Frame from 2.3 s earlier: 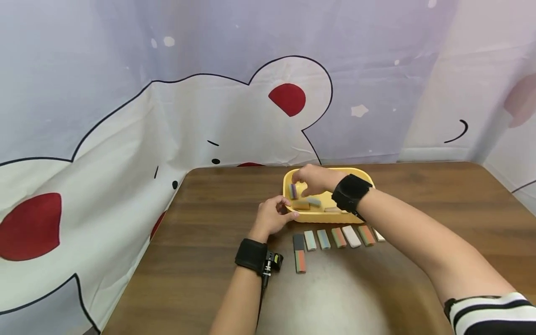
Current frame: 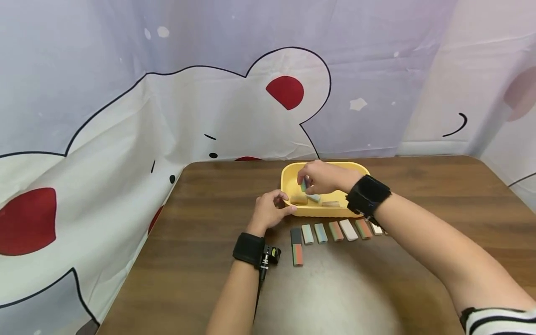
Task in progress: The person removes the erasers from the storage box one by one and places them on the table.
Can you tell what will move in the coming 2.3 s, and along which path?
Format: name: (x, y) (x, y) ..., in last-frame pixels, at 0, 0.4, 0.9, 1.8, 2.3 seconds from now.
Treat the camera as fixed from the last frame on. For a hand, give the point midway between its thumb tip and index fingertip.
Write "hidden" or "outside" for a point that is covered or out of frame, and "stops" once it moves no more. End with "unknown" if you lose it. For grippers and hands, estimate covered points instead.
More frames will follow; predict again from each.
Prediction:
purple and green eraser: (305, 184) (314, 212) (314, 240) (311, 254) (311, 254)
right hand: (305, 191) (313, 218) (312, 245) (310, 262) (310, 262)

